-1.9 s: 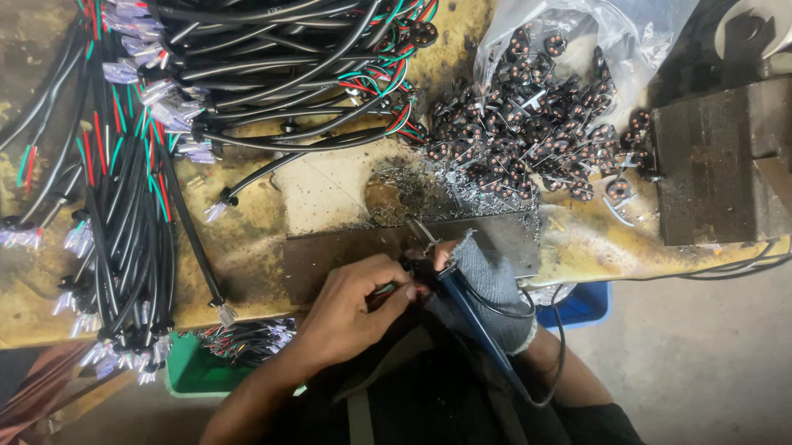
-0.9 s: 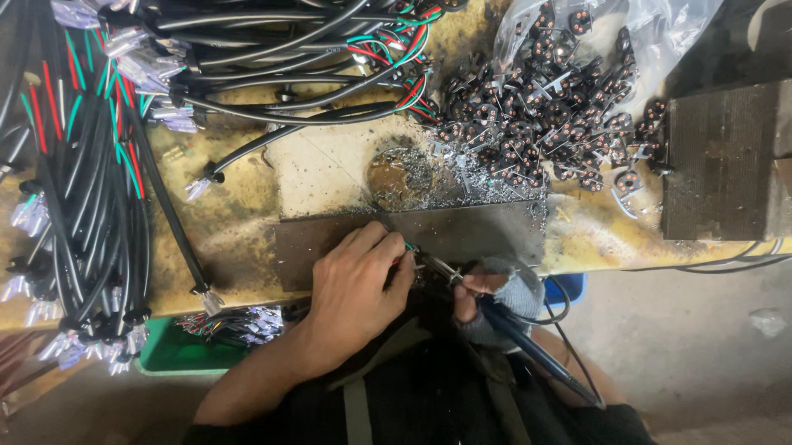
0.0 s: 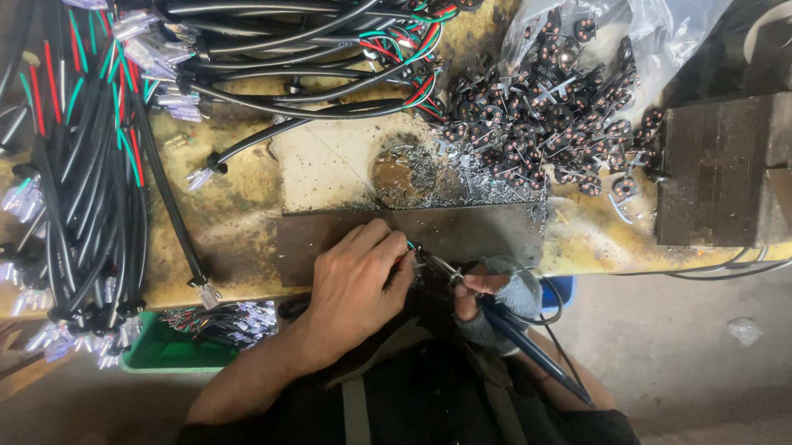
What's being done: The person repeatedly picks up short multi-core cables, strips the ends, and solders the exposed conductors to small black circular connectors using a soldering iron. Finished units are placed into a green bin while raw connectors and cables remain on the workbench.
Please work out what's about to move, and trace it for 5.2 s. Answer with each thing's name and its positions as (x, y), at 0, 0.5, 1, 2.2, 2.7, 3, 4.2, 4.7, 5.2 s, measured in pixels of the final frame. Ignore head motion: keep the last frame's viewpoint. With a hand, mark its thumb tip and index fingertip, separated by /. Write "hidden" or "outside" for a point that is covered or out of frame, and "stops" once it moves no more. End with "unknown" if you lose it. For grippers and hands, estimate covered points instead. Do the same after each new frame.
blue-handled soldering iron: (505, 326) (497, 327) (499, 326) (495, 315) (569, 234) (573, 231) (509, 248) (490, 280) (491, 285)
short black three-core cable: (396, 269) (395, 269) (396, 268) (398, 264) (400, 258) (401, 257) (404, 253) (405, 250) (382, 251)
round black connector: (418, 253) (412, 249) (414, 248) (412, 251) (411, 252) (414, 249) (417, 245) (423, 233) (427, 242)
left hand: (409, 256)/(398, 258) (408, 252)/(394, 252) (406, 252)/(395, 253) (405, 254)/(395, 246) (404, 257)/(395, 247) (406, 257)/(396, 249) (412, 251)/(401, 244) (416, 244)/(406, 237) (412, 249)/(388, 240)
right hand: (471, 278)/(478, 277) (468, 280)/(475, 280) (461, 282)/(468, 280) (462, 262)/(461, 268) (542, 167)/(579, 165) (548, 167)/(575, 173) (465, 226)/(494, 186) (437, 244)/(468, 236) (434, 244)/(469, 231)

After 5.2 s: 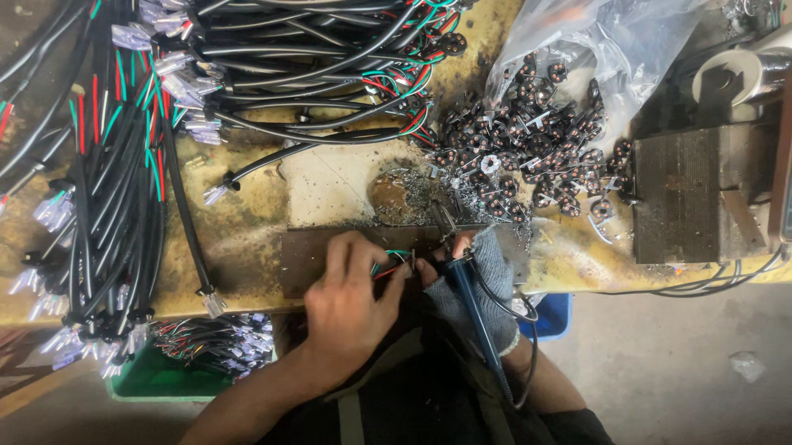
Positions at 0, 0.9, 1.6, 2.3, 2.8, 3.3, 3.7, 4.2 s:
blue-handled soldering iron: (470, 300) (471, 296) (499, 285) (496, 290) (490, 307) (493, 271) (485, 271) (471, 282)
short black three-core cable: (374, 274) hidden (284, 64) stops
short black three-core cable: (184, 213) (81, 186) (407, 295) (411, 269) (386, 267) (395, 264) (371, 223) (377, 252)
round black connector: (436, 263) (408, 250) (410, 242) stops
left hand: (399, 266)/(377, 257) (121, 206)/(98, 198) (427, 300)/(408, 300) (422, 272)/(420, 254) (414, 252)/(404, 250) (415, 249)/(406, 243) (393, 205)/(379, 205) (411, 243)/(405, 237)
right hand: (419, 264)/(450, 251) (429, 271)/(455, 256) (440, 270)/(477, 248) (438, 270)/(481, 250) (438, 276)/(476, 265) (440, 249)/(477, 231) (424, 245)/(446, 235) (433, 269)/(455, 244)

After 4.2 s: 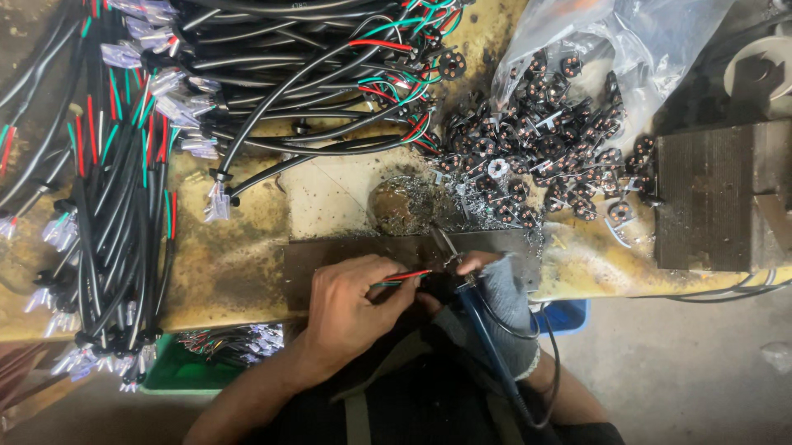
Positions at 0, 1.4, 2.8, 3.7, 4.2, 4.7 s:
blue-handled soldering iron: (478, 316) (491, 363) (499, 351) (469, 342) (518, 336) (490, 314)
short black three-core cable: (379, 288) (392, 294) (390, 288) (387, 288) (389, 289) (395, 294)
round black connector: (410, 263) (410, 263) (410, 263) (410, 263) (413, 271) (423, 282)
right hand: (438, 303)/(461, 275) (472, 318)/(475, 325) (469, 305)/(468, 311) (438, 321)/(438, 310) (475, 295)/(490, 282) (441, 292)/(472, 279)

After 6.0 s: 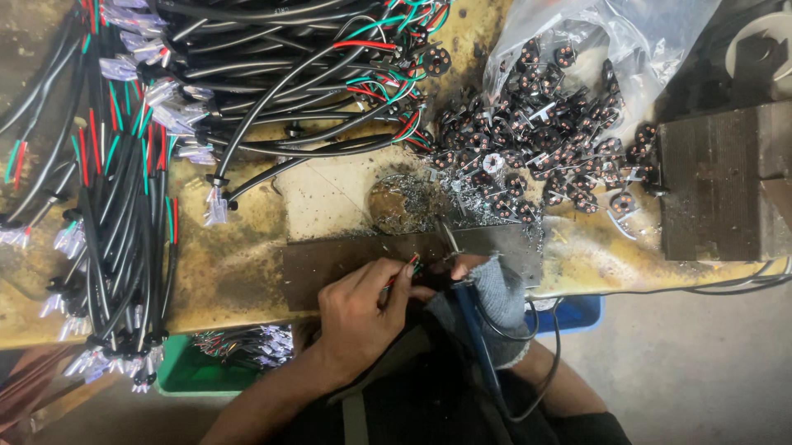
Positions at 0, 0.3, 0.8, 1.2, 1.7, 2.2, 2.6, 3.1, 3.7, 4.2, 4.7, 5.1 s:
blue-handled soldering iron: (473, 316) (467, 320) (479, 323) (477, 356) (490, 364) (510, 346) (504, 352) (503, 357) (501, 345) (508, 345) (475, 338) (563, 353)
left hand: (409, 269)/(400, 275) (420, 292)/(418, 288) (408, 282)/(398, 277) (405, 282)/(390, 283) (404, 284)/(386, 287) (406, 283)/(390, 283) (402, 280)/(388, 281) (404, 281)/(388, 282) (404, 280)/(389, 280) (404, 277)/(387, 280) (402, 281)/(387, 281) (407, 284)/(390, 286)
right hand: (440, 300)/(454, 276) (430, 303)/(448, 280) (432, 301)/(460, 270) (457, 304)/(465, 296) (453, 314)/(454, 319) (470, 308)/(473, 299) (465, 311)/(468, 316) (462, 310)/(466, 315) (461, 317)/(464, 302) (466, 304)/(469, 302) (461, 317)/(468, 301) (512, 330)/(527, 285)

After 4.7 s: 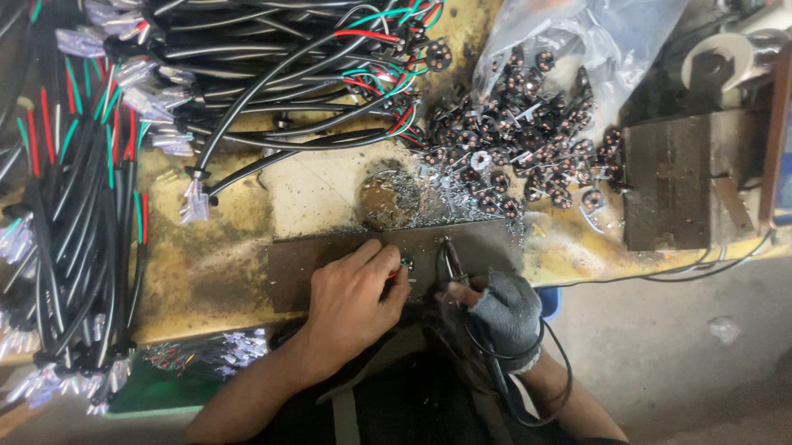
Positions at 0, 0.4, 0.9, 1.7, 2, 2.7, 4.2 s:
blue-handled soldering iron: (475, 328) (563, 335) outside outside outside (528, 245) (536, 267)
short black three-core cable: (389, 284) (393, 287) (394, 283) (398, 279) (400, 279) (391, 277) (413, 277)
round black connector: (406, 262) (412, 267) (414, 266) (418, 261) (420, 261) (410, 257) (430, 258)
left hand: (405, 274)/(391, 275) (411, 276)/(395, 279) (410, 274)/(396, 276) (415, 268)/(400, 270) (417, 265)/(404, 269) (407, 265)/(393, 267) (428, 265)/(416, 264)
right hand: (458, 308)/(469, 291) (517, 316)/(525, 274) outside outside outside (520, 181)/(543, 174) (502, 234)/(527, 201)

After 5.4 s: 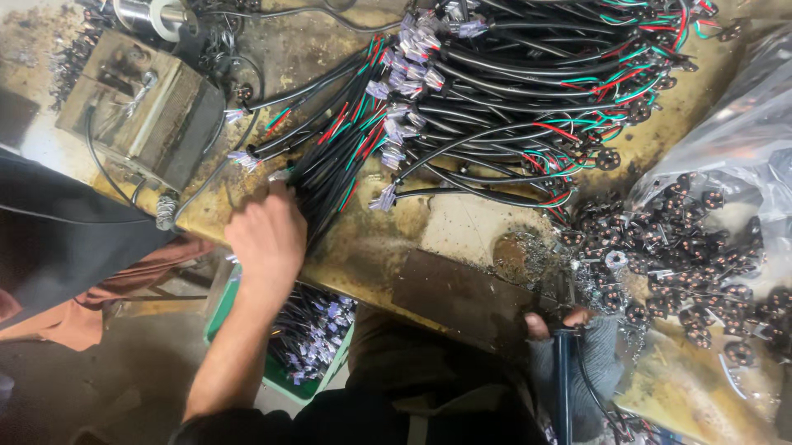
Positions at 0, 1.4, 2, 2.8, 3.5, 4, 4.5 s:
blue-handled soldering iron: (563, 377) (609, 402) (621, 401) (602, 393) (582, 399) stops
short black three-core cable: (297, 179) (494, 349) (512, 360) (505, 344) (500, 340) (498, 342) (492, 332)
left hand: (284, 195)/(273, 196) (472, 359)/(464, 360) (544, 369)/(539, 350) (518, 351)/(517, 333) (512, 326)/(506, 316) (509, 343)/(515, 334) (526, 336)/(523, 325)
right hand: (530, 320)/(567, 329) (548, 350)/(590, 356) (555, 349)/(610, 347) (543, 348)/(590, 342) (529, 349)/(570, 347) (532, 346)/(573, 346) (535, 345)/(576, 348)

